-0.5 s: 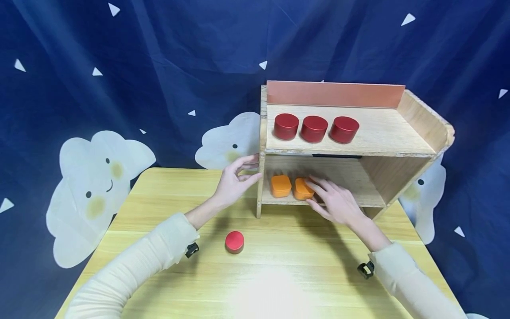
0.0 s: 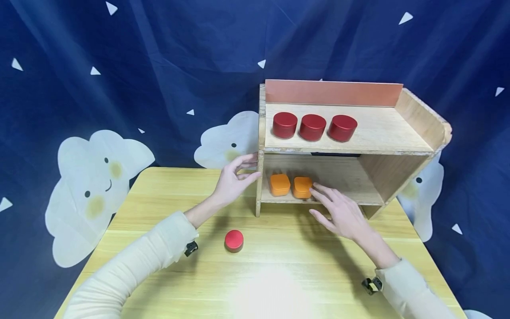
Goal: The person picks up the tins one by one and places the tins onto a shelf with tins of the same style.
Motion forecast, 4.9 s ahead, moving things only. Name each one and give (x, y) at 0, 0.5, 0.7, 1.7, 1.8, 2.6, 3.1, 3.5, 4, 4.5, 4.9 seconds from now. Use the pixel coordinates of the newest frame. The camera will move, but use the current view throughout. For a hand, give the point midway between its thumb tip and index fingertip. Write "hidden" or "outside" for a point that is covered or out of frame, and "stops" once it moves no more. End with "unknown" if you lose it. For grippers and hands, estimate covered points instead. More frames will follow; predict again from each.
round red tin: (233, 240) (233, 240) (233, 240) (233, 240) (233, 240) (233, 240) (236, 241) (242, 244) (250, 247) (260, 247) (270, 242)
right hand: (309, 201) (293, 217) (285, 222) (250, 241) (247, 242) (233, 241) (234, 242) (240, 245) (249, 249) (258, 250) (269, 247)

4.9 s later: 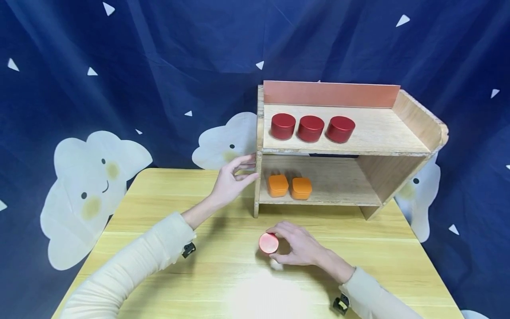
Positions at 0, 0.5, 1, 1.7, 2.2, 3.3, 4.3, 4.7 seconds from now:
round red tin: (269, 244) (286, 235) (301, 223) (321, 204) (338, 188) (371, 150) (374, 134) (371, 132)
right hand: (267, 248) (284, 239) (301, 225) (321, 205) (341, 188) (375, 149) (378, 134) (373, 129)

